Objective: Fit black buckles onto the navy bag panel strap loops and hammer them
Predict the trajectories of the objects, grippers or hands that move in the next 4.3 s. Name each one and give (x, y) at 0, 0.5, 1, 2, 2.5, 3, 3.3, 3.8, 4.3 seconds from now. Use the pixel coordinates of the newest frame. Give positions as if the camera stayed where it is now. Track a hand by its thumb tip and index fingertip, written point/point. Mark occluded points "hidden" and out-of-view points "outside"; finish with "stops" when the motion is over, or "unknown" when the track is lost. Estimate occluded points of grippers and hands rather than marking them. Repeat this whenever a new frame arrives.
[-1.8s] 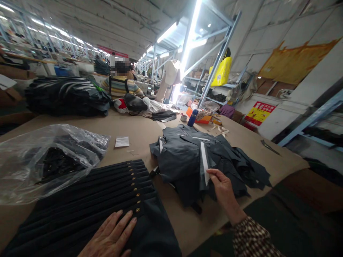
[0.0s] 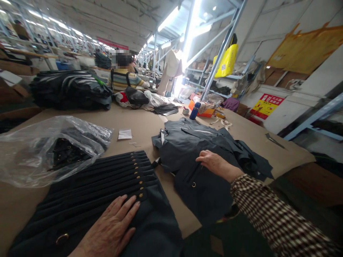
navy bag panel with zipper: (203, 188) (179, 214) outside (124, 232) stops
navy bag panel with zipper: hidden (179, 203) (179, 203) (189, 157) (184, 162) (190, 174) (193, 184) (194, 163) outside
left hand: (134, 226)/(141, 204) (114, 214)/(129, 184) outside (130, 252)/(146, 217) unknown

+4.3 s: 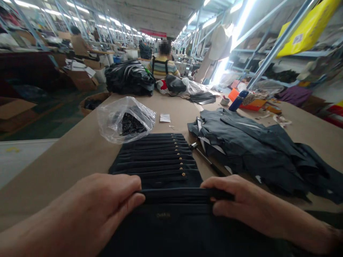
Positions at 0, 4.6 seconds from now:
navy bag panel with zipper: (171, 225) (172, 201)
right hand: (213, 206)/(204, 193) (232, 229)/(234, 228)

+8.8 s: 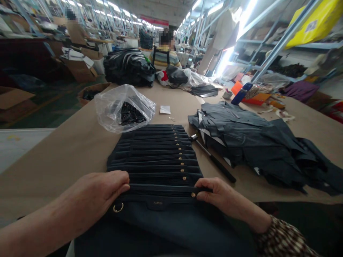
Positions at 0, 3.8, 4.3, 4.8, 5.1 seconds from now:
handful of black buckles: hidden (132, 111) (131, 111) (121, 114) (137, 119)
left hand: (127, 184)/(118, 195) (139, 101)/(135, 104) (136, 104)/(134, 105) (133, 106)/(134, 110) (149, 109)/(151, 113)

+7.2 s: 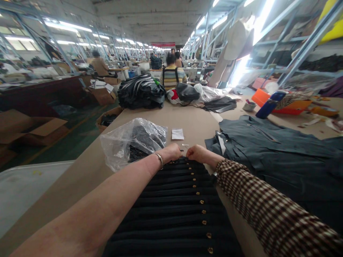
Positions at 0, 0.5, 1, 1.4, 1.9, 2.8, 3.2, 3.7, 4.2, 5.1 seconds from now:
handful of black buckles: (174, 157) (174, 157) (171, 156) (170, 160) (173, 163) (176, 162) (171, 162) (173, 165) (178, 167) (179, 167)
small black buckle: hidden hidden (177, 149) (180, 149) (185, 158) (185, 158) hidden hidden hidden hidden
small black buckle: hidden hidden hidden hidden hidden hidden (183, 151) (185, 152) (189, 163) (188, 163)
left hand: (185, 157)/(181, 157) (184, 157)/(180, 156) (181, 153)/(177, 157) (183, 155)/(181, 158) (183, 161)/(182, 163) (184, 163)/(182, 164) (182, 153)/(184, 152) (186, 154)/(186, 150) (187, 166)/(186, 169) (184, 167)/(183, 169)
right hand: (190, 158)/(187, 159) (190, 158)/(186, 159) (178, 150)/(180, 151) (181, 152)/(181, 151) (190, 160)/(187, 162) (191, 162)/(189, 164) (187, 154)/(183, 155) (184, 154)/(185, 157) (193, 166)/(189, 166) (195, 168)/(192, 168)

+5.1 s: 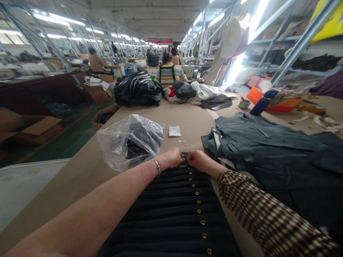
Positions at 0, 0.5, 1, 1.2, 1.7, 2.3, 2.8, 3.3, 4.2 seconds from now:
handful of black buckles: (175, 162) (174, 160) (175, 166) (173, 166) (174, 165) (175, 168) (172, 167) (171, 171) (174, 175)
small black buckle: hidden (180, 152) (182, 156) (187, 154) (188, 160) (187, 165) (183, 164) hidden hidden
small black buckle: hidden hidden hidden hidden hidden hidden hidden (176, 165) (187, 163)
left hand: (181, 162)/(180, 163) (182, 150)/(181, 156) (187, 151)/(184, 159) (185, 152)/(183, 158) (185, 162)/(184, 165) (183, 165)/(183, 169) (178, 164)/(177, 167) (186, 155)/(183, 160) (190, 161)/(187, 168)
right hand: (191, 162)/(188, 163) (179, 162)/(180, 159) (181, 159)/(183, 158) (188, 156)/(192, 155) (189, 162)/(188, 163) (193, 167)/(189, 169) (193, 166)/(190, 168) (177, 170)/(173, 169) (190, 164)/(188, 166)

